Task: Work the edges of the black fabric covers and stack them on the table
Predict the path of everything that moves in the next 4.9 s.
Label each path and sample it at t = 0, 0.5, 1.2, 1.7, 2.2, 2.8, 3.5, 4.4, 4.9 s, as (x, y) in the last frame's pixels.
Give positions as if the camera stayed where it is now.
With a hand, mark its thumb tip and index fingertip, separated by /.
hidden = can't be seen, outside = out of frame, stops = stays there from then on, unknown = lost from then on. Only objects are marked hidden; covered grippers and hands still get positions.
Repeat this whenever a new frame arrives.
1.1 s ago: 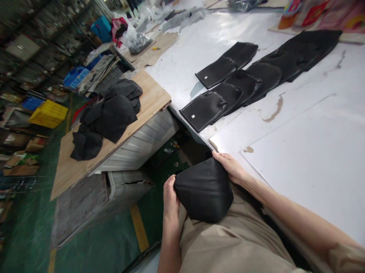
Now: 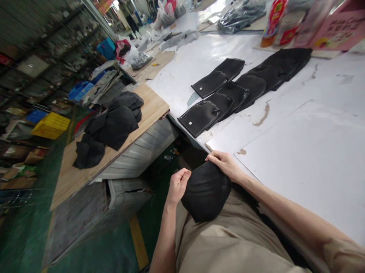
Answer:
black fabric cover: (206, 191) (210, 200) (207, 209) (194, 181) (192, 184) (187, 186) (192, 181) (189, 171) (182, 181)
left hand: (190, 171)/(188, 181) (186, 175)/(182, 185) (193, 185)/(191, 194) (178, 174)/(172, 185) (168, 176)/(173, 183) (163, 176)/(169, 182) (171, 175)/(173, 181) (170, 182)/(176, 180) (162, 181)/(165, 175)
right hand: (207, 156)/(208, 163) (207, 156)/(210, 166) (192, 174)/(202, 177) (202, 144)/(204, 152) (198, 147)/(202, 154) (206, 154)/(203, 163) (201, 153)/(206, 163) (209, 147)/(208, 154) (194, 171)/(194, 175)

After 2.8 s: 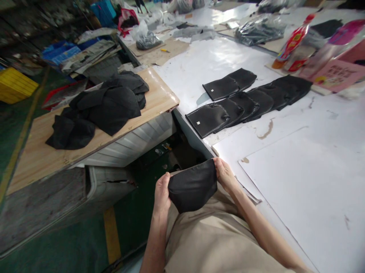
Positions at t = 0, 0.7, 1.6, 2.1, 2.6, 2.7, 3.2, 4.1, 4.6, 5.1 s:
black fabric cover: (193, 187) (199, 182) (195, 172) (186, 180) (172, 176) (151, 164) hidden hidden hidden hidden
black fabric cover with white sticker: (208, 119) (208, 119) (208, 119) (208, 119) (208, 119) (208, 119) (208, 119) (211, 134) (208, 144) (202, 157)
black fabric cover with white sticker: (230, 111) (230, 111) (230, 111) (230, 111) (230, 111) (230, 111) (230, 111) (230, 111) (230, 111) (225, 129)
left hand: (169, 173)/(173, 179) (177, 173)/(177, 180) (176, 180)/(180, 179) (166, 178)/(168, 172) (160, 170)/(162, 170) (139, 156)/(142, 158) (147, 149)/(150, 154) (194, 171)/(195, 170) (206, 154)/(203, 150) (196, 162)/(196, 155)
right hand: (216, 157)/(210, 165) (214, 156)/(216, 166) (219, 151)/(216, 157) (201, 172)/(198, 176) (197, 180)/(199, 182) (198, 180)/(200, 182) (203, 174)/(208, 179) (206, 152)/(203, 150) (222, 134)/(218, 135) (228, 125)/(226, 127)

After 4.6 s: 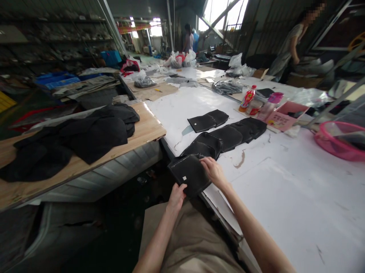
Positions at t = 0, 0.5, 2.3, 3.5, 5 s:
black fabric cover with white sticker: (190, 174) (185, 188) (178, 207) (174, 212) (174, 218)
black fabric cover with white sticker: (201, 149) (206, 159) stops
left hand: (188, 184)/(186, 180) (178, 194)/(178, 186) unknown
right hand: (202, 165)/(200, 165) (209, 155)/(207, 157) (198, 199)/(199, 202) (184, 207)/(184, 200) (192, 206)/(192, 201)

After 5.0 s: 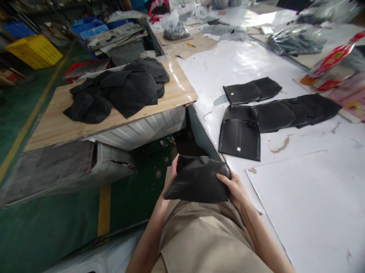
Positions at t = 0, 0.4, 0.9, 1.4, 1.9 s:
right hand: (217, 175)/(217, 171) (221, 170)/(218, 162) (219, 169)/(220, 168) (219, 168)/(220, 172) (219, 167)/(222, 173)

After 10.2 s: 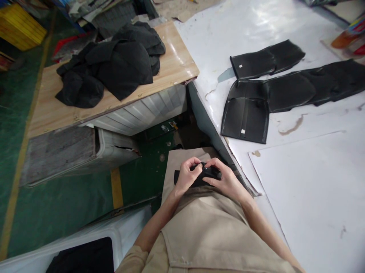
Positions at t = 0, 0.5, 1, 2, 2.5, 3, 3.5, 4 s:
left hand: (201, 165)/(202, 169) (201, 165)/(202, 170) (204, 167)/(203, 171) (195, 161)/(193, 166) (194, 160)/(191, 165) (191, 161)/(189, 166) (184, 158)/(180, 165) (183, 157)/(179, 165)
right hand: (205, 177)/(206, 168) (208, 167)/(210, 169) (209, 166)/(211, 168) (207, 169)/(211, 172) (208, 165)/(212, 171) (208, 165)/(213, 170) (217, 162)/(220, 165) (217, 159)/(219, 164)

